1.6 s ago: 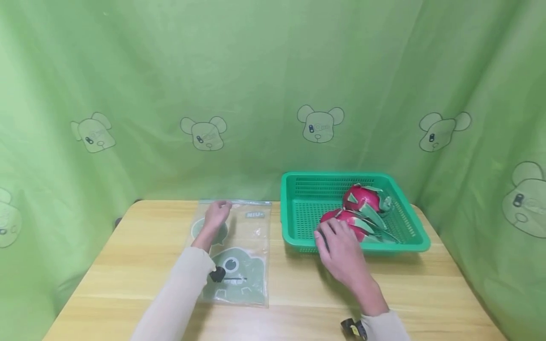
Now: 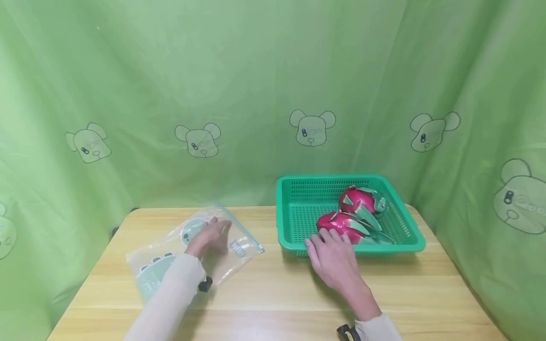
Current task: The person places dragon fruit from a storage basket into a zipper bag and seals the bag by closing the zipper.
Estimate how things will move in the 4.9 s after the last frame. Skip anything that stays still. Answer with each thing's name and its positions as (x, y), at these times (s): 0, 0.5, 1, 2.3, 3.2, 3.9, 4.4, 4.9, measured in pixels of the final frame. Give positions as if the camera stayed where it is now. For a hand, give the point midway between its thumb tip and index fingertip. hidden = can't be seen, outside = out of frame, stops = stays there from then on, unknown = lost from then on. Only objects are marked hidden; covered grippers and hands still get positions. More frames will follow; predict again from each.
clear zipper bag with green dinosaur print: (195, 256) (189, 263) (196, 254) (192, 245) (189, 243) (204, 234) (209, 231) (217, 236)
left hand: (241, 235) (255, 233) (262, 239) (246, 235) (228, 231) (216, 227) (214, 220) (224, 224)
right hand: (320, 240) (320, 240) (321, 240) (322, 242) (321, 241) (322, 241) (318, 237) (287, 216)

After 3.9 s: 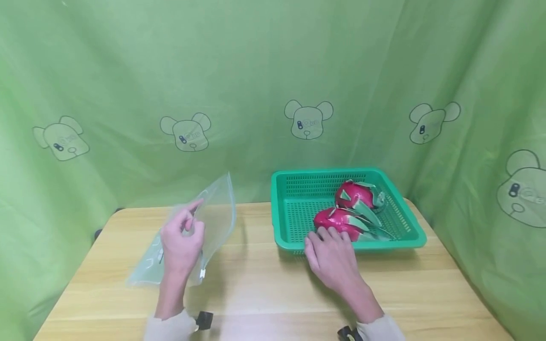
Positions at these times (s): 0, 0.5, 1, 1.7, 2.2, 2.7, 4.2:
clear zipper bag with green dinosaur print: (195, 237) (200, 233) (209, 238) (225, 251) (221, 246) (208, 245) (200, 241)
left hand: (207, 228) (205, 222) (216, 226) (246, 223) (224, 208) (210, 207) (196, 205)
right hand: (321, 240) (316, 236) (284, 215) (269, 222) (273, 222) (257, 232) (261, 237)

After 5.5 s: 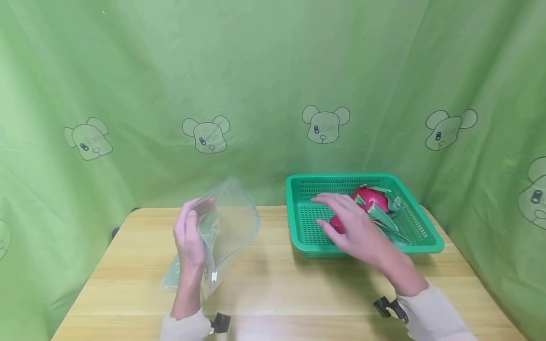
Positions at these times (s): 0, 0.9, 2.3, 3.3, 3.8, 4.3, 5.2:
right hand: (326, 211) (344, 206) (356, 223) (356, 228) stops

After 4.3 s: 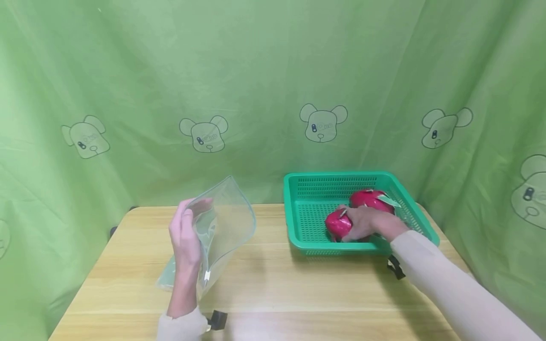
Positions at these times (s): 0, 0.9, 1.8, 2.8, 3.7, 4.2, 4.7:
pink dragon fruit: (345, 224) (346, 224) (351, 215) (356, 203) (376, 192) hidden hidden
right hand: (353, 226) (355, 229) (357, 214) (367, 196) (398, 179) unknown

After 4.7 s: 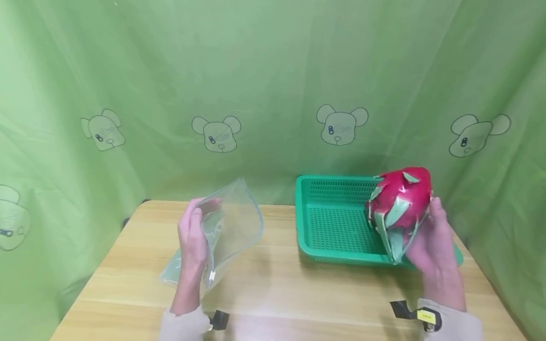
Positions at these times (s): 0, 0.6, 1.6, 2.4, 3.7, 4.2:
pink dragon fruit: hidden (398, 202) (405, 194) (405, 189) (410, 190) (414, 190)

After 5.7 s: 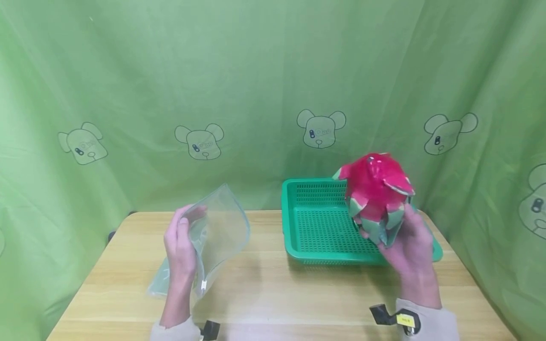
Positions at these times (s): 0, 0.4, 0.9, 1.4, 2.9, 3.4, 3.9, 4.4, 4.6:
clear zipper bag with green dinosaur print: (206, 243) (205, 244) (206, 247) (207, 248) (210, 250) (210, 248) (212, 250) (215, 252) (216, 252)
pink dragon fruit: (376, 190) (370, 189) (358, 190) (349, 194) (319, 202) (312, 204) (303, 209) (295, 213) (292, 214)
left hand: (207, 211) (208, 212) (210, 213) (214, 213) (218, 213) (219, 213) (223, 214) (227, 215) (228, 215)
right hand: (400, 191) (395, 191) (383, 200) (377, 203) (355, 205) (351, 209) (342, 212) (334, 215) (331, 216)

